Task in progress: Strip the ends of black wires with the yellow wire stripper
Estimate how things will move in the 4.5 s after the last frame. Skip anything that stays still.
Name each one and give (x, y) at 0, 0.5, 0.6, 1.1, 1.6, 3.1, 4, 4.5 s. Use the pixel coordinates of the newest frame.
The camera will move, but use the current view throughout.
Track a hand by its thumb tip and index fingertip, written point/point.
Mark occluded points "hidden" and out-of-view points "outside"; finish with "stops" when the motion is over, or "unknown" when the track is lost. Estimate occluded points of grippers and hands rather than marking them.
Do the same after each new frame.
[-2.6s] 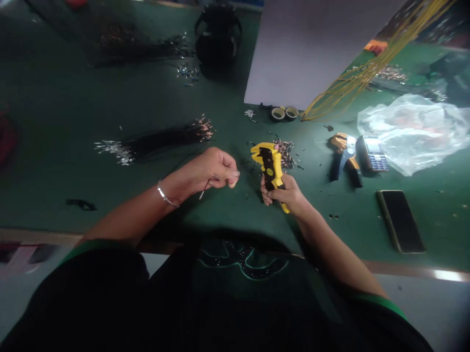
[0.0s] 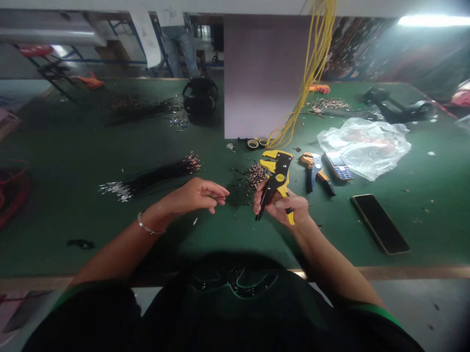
yellow and black wire stripper: (278, 180) (277, 185) (276, 189) (263, 198) (260, 201) (256, 208) (261, 200) (261, 194)
single thin black wire: (206, 210) (235, 206) (230, 195) (230, 184) (231, 185) (227, 187) (231, 184) (228, 183)
left hand: (216, 205)/(229, 199) (237, 206)/(235, 213) (228, 196)/(227, 203) (225, 184)/(229, 188) (225, 186)/(230, 192) (223, 188)/(226, 193) (224, 185)/(228, 189) (223, 184)/(227, 189)
right hand: (278, 206)/(261, 190) (279, 216)/(260, 196) (277, 219)/(256, 199) (270, 230)/(247, 212) (265, 232)/(244, 213) (252, 234)/(250, 226) (254, 227)/(250, 217) (260, 222)/(250, 208)

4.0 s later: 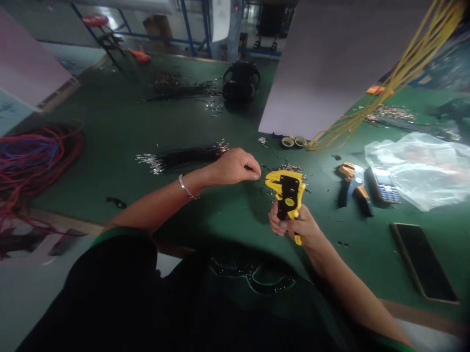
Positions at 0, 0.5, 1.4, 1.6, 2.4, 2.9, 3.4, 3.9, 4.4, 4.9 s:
yellow and black wire stripper: (289, 199) (290, 193) (283, 198) (283, 199) (283, 199) (283, 197) (288, 191) (286, 190) (282, 192) (281, 192)
single thin black wire: (260, 177) (257, 175) (259, 177) (258, 177) (259, 176) (256, 175) (260, 173) (270, 189) stops
left hand: (253, 177)/(256, 181) (251, 175)/(254, 181) (253, 176)/(259, 181) (253, 177)/(259, 181) (255, 177)/(260, 180) (254, 174)/(257, 178) (253, 173)/(252, 182) (263, 187)/(260, 195) (264, 191)/(261, 200) (263, 192)/(261, 200)
right hand: (276, 225)/(273, 214) (284, 221)/(275, 205) (280, 228)/(271, 213) (279, 227)/(273, 216) (275, 226)/(274, 217) (275, 224)/(274, 214) (278, 217)/(272, 200) (274, 213)/(272, 198) (271, 214)/(270, 206) (268, 212)/(269, 208)

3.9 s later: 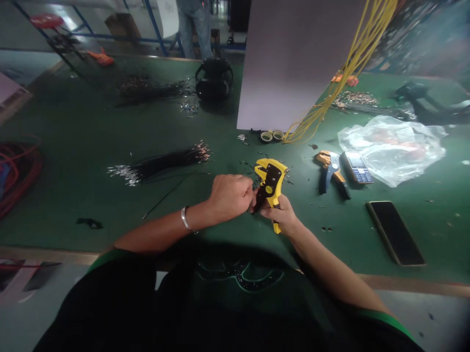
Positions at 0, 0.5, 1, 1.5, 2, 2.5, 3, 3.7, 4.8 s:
yellow and black wire stripper: (270, 188) (266, 190) (266, 190) (264, 190) (257, 193) (257, 193) (259, 192) (257, 193) (272, 186)
right hand: (261, 213)/(258, 198) (258, 213)/(257, 206) (254, 212)/(256, 208) (258, 210)/(259, 204) (264, 208)/(263, 199) (265, 208)/(265, 201) (262, 208)/(262, 201) (261, 210)/(261, 199) (264, 209)/(265, 204)

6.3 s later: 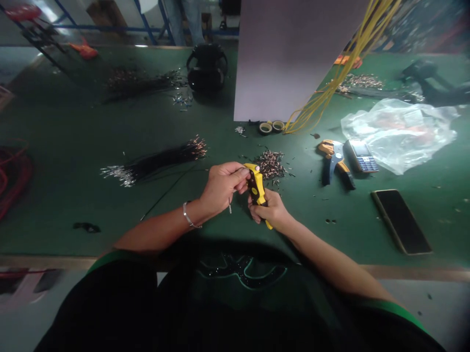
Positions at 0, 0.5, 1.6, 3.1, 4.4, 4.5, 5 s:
yellow and black wire stripper: (257, 189) (266, 182) (243, 200) (260, 205) stops
single thin black wire: (232, 193) (226, 185) (214, 183) (264, 196) stops
left hand: (251, 172)/(249, 180) (243, 161)/(243, 169) (238, 155)/(240, 167) (259, 196)/(264, 198) (257, 198)/(258, 205) stops
right hand: (252, 209)/(252, 201) (259, 205)/(259, 195) (249, 203)/(250, 194) (272, 191)/(275, 198) (266, 199)/(267, 201) (266, 200)/(267, 201) (271, 198)/(269, 200)

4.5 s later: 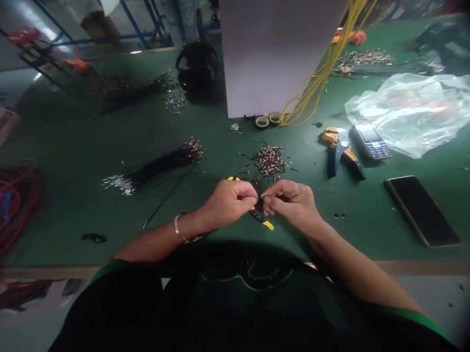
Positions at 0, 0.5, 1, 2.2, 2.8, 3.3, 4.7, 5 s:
yellow and black wire stripper: (254, 208) (254, 208) (254, 208) (254, 208) (254, 208) (254, 208) (287, 186) (273, 193)
single thin black wire: (259, 198) (258, 197) (258, 196) (257, 194) (257, 196) (255, 195) (241, 181) (238, 178)
left hand: (252, 200)/(253, 206) (255, 199)/(255, 204) (257, 198)/(257, 199) (256, 197)/(255, 200) (255, 198)/(255, 202) (256, 197)/(254, 200) (246, 181)/(241, 183) (241, 180)/(239, 184)
right hand: (262, 200)/(264, 201) (267, 197)/(265, 199) (267, 194)/(269, 195) (266, 193)/(263, 195) (268, 192)/(263, 194) (283, 180)/(279, 180) (293, 206)/(270, 182) (274, 215)/(262, 190)

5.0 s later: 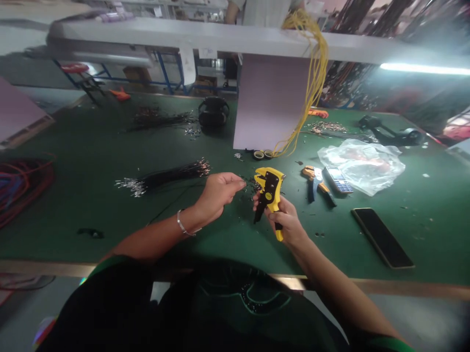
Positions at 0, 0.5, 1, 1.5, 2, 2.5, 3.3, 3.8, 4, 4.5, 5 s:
yellow and black wire stripper: (269, 195) (261, 197) (264, 194) (259, 194) (258, 195) (253, 199) stops
single thin black wire: (245, 183) (244, 184) (249, 192) (249, 193) (247, 195) (241, 192) (242, 193) (241, 193) (241, 193) stops
left hand: (247, 185)/(245, 188) (245, 185)/(244, 188) (248, 192)/(249, 195) (250, 195)/(251, 199) (250, 197)/(249, 199) (253, 202)/(250, 202) (249, 205)/(243, 203) (250, 204)/(244, 203) (250, 204)/(243, 203) (256, 204)/(247, 203) (250, 201)/(250, 202)
right hand: (269, 216)/(260, 197) (258, 224)/(251, 204) (262, 222)/(253, 200) (258, 221)/(249, 210) (252, 214)/(251, 210) (258, 215)/(255, 204) (258, 217)/(256, 207) (258, 216)/(256, 210) stops

